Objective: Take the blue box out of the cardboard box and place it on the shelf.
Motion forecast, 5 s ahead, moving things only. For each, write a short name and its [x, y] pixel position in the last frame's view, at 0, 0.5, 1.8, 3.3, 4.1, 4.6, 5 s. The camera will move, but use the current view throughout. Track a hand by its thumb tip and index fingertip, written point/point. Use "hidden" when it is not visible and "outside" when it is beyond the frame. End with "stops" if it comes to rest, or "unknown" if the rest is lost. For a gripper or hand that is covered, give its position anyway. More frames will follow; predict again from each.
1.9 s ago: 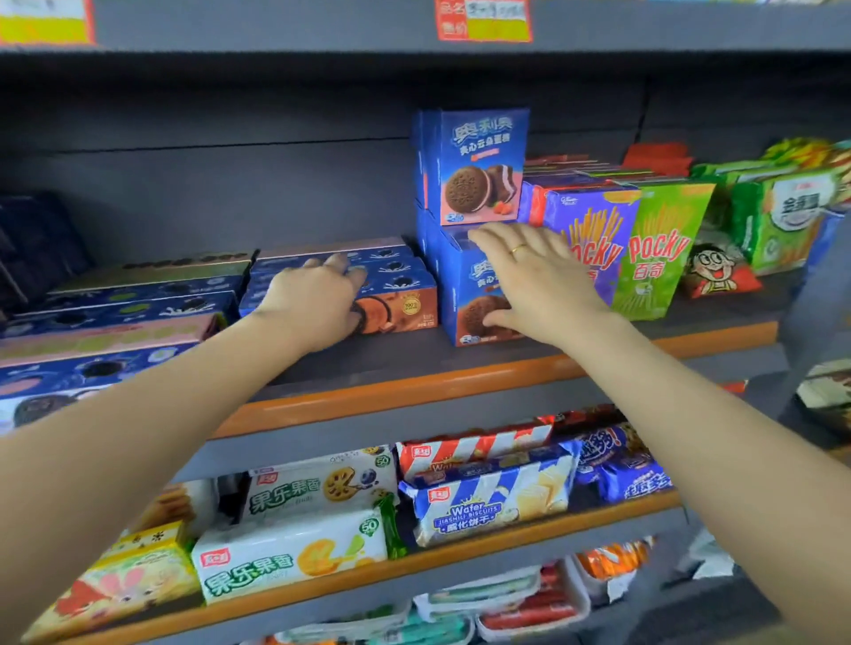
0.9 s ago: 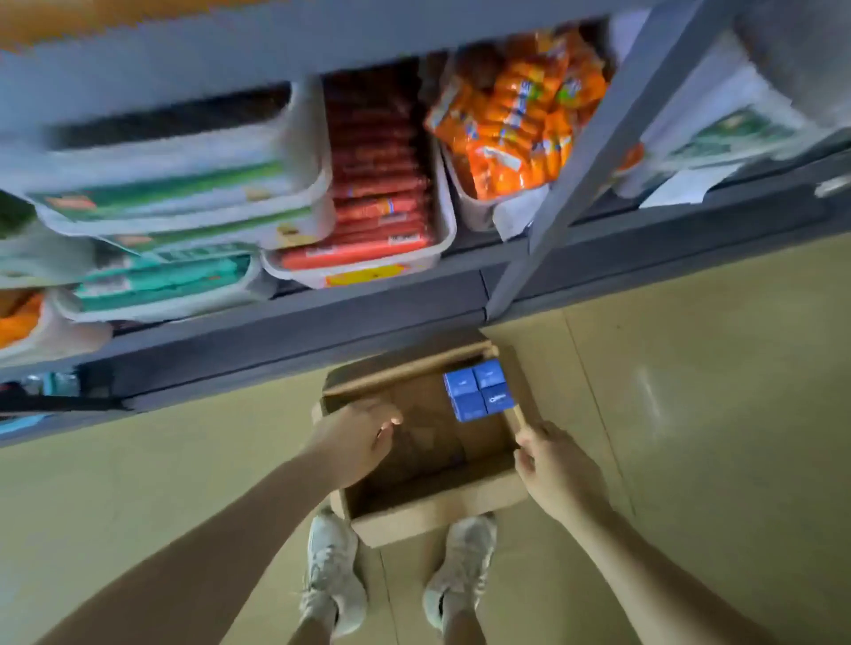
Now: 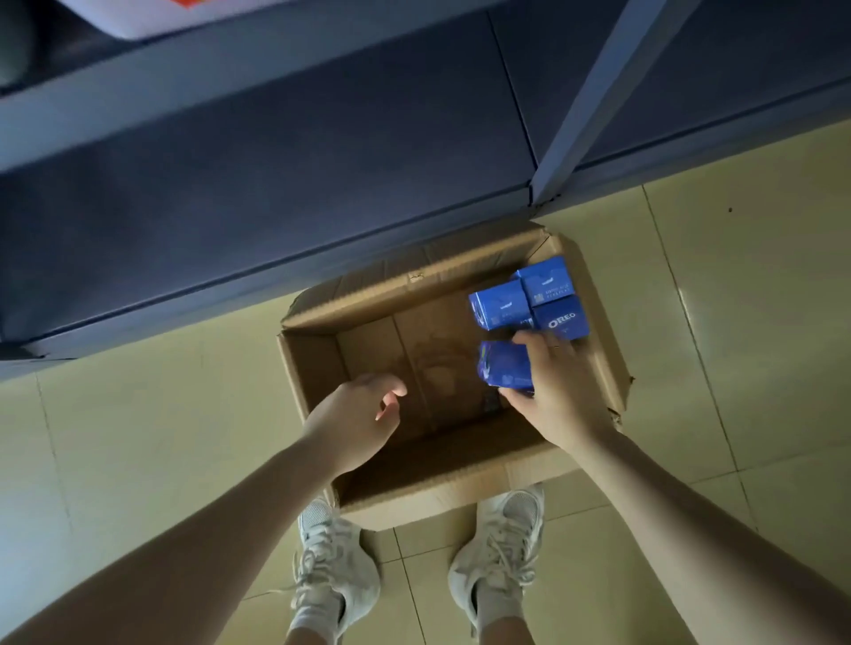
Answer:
blue and green Oreo box: [508, 363] [437, 446] hidden hidden hidden hidden hidden
blue and white Oreo box with pink filling picture: [561, 319] [561, 319] [561, 319] [561, 319] [561, 319] [551, 323] [545, 330]
left hand: [395, 397]/[408, 384] [361, 446]/[374, 376] unknown
right hand: [504, 389]/[516, 346] [659, 247]/[662, 279] unknown

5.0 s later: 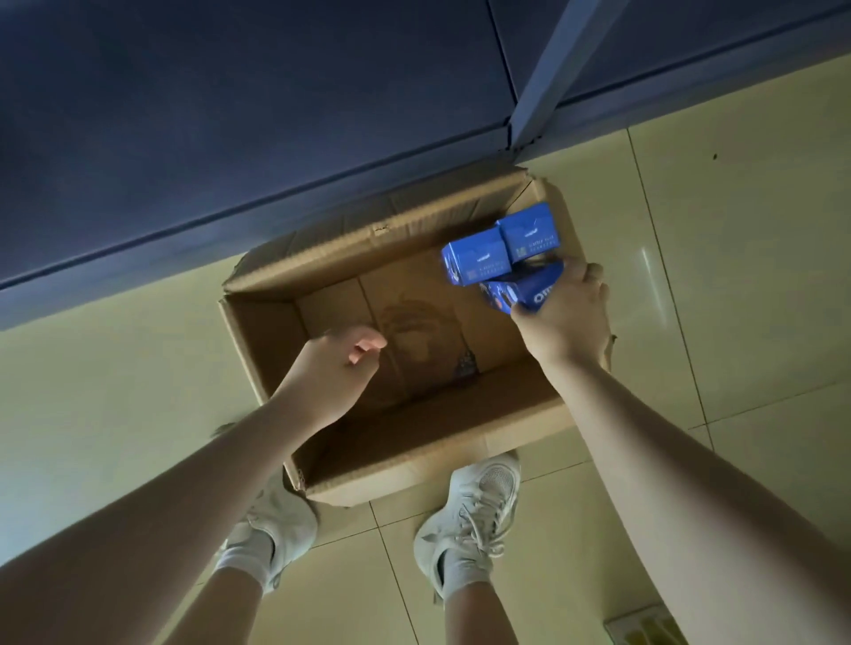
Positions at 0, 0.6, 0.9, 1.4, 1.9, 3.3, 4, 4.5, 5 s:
blue and white Oreo box with pink filling picture: [527, 289] [387, 319] [322, 341] [102, 405] hidden hidden hidden hidden hidden
blue Oreo box with white cream picture: [476, 257] [476, 257] [459, 274] [428, 325] hidden hidden hidden hidden hidden
left hand: [372, 345]/[389, 338] [379, 383]/[358, 316] [339, 369]/[316, 309] [244, 380]/[235, 338] unknown
right hand: [515, 298]/[565, 265] [441, 288]/[452, 264] [482, 265]/[472, 220] [452, 306]/[495, 261] unknown

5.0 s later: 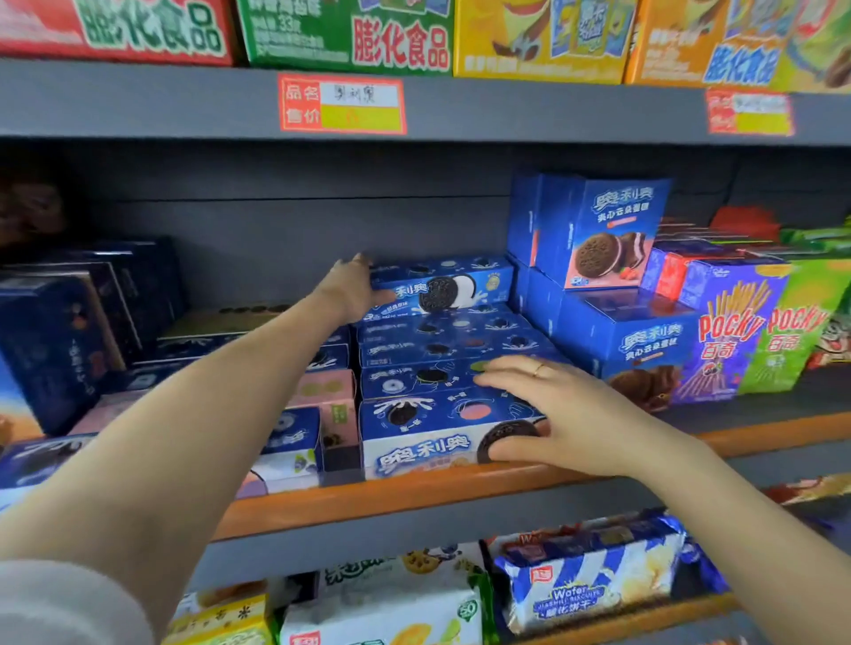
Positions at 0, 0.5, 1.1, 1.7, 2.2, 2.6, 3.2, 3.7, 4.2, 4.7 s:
blue Oreo box with white cream picture: [436, 289] [440, 282] [433, 280] [415, 265] stops
left hand: [395, 291]/[367, 260] [389, 292]/[372, 264] [325, 434]/[351, 386] [398, 419]/[394, 382] outside outside outside outside outside outside/[785, 520]
right hand: [482, 444]/[465, 367] [477, 439]/[459, 368] [448, 295]/[430, 256] [441, 314]/[432, 300] outside outside outside outside outside outside/[778, 562]

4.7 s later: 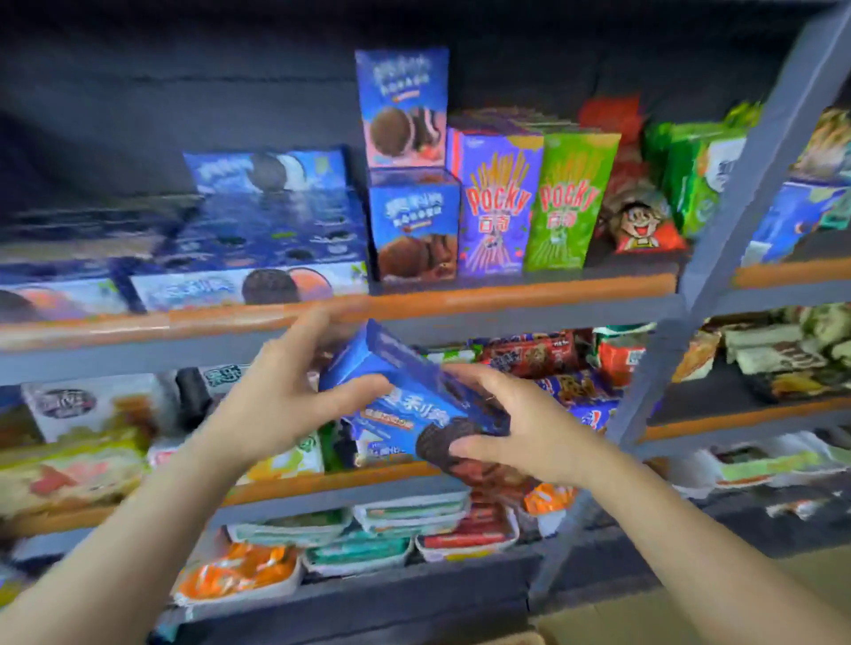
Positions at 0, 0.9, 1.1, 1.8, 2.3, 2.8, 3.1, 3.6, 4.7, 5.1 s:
blue and brown chocolate Oreo box: [425, 412] [271, 195] [274, 189] [269, 183] [281, 184] [265, 173] stops
left hand: [381, 382]/[380, 314] [112, 290]/[144, 234] [114, 289]/[145, 228] [200, 197]/[197, 178] [209, 204]/[217, 190] [189, 214]/[194, 205] [103, 246]/[131, 223] [141, 259]/[168, 216] [166, 278]/[177, 237] [316, 215]/[334, 194]
right hand: [442, 445]/[434, 366] [266, 195]/[265, 156] [271, 188]/[260, 152] [314, 181]/[317, 140] [285, 186]/[275, 144] [238, 188]/[230, 146] [178, 241]/[227, 212] [308, 217]/[342, 221] [303, 227]/[296, 218] [418, 252]/[403, 166]

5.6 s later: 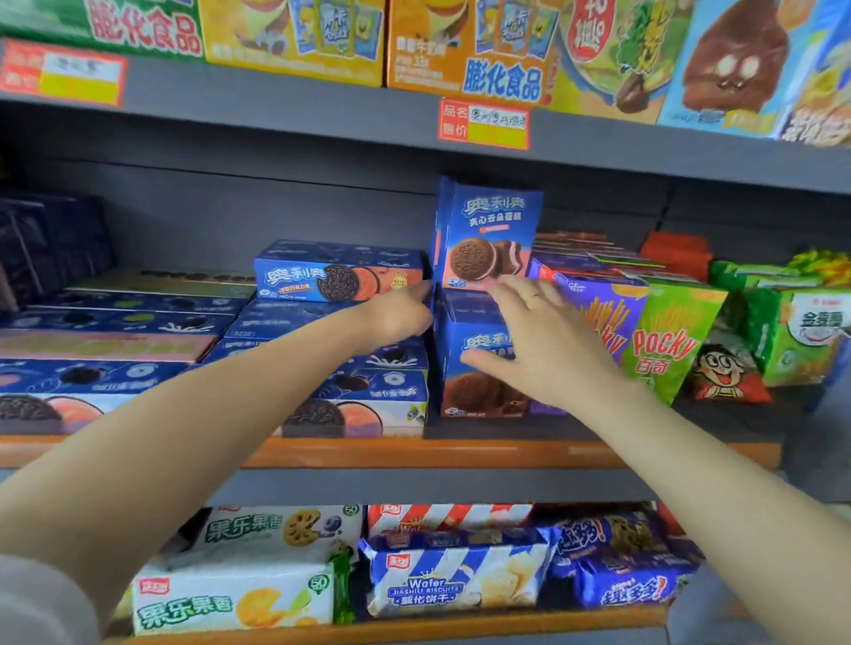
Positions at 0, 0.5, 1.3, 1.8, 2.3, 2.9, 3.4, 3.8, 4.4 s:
left hand: [416, 325]/[444, 304] [423, 281]/[449, 261] [481, 265]/[456, 256] [557, 330]/[537, 251] [582, 331]/[585, 272] [613, 345]/[617, 259] [618, 346]/[616, 258] [615, 342]/[608, 272] [603, 359]/[589, 262]
right hand: [465, 349]/[485, 277] [496, 261]/[532, 173] [486, 359]/[478, 304] [641, 360]/[707, 302] [630, 370]/[652, 351] [622, 376]/[661, 314] [650, 343]/[630, 304] [680, 250]/[611, 281] [634, 388]/[659, 310]

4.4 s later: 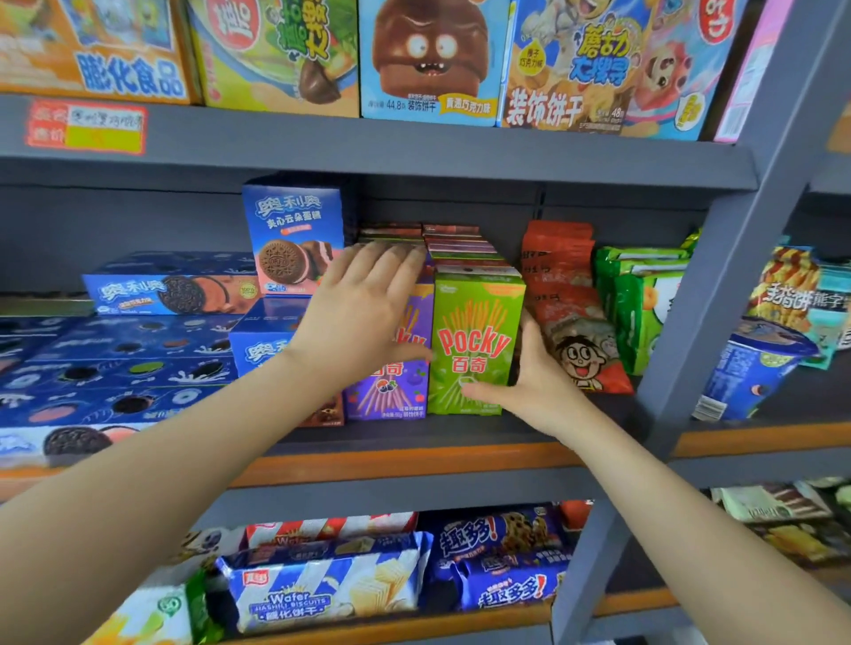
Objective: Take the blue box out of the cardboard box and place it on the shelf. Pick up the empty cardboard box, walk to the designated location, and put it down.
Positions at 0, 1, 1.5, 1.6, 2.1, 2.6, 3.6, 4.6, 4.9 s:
left hand: [421, 362]/[402, 261] [368, 374]/[355, 302] [203, 496]/[223, 435] [182, 593]/[211, 522] outside outside unknown
right hand: [459, 390]/[501, 306] [479, 355]/[529, 301] [409, 437]/[401, 403] [380, 536]/[371, 503] outside outside outside outside unknown

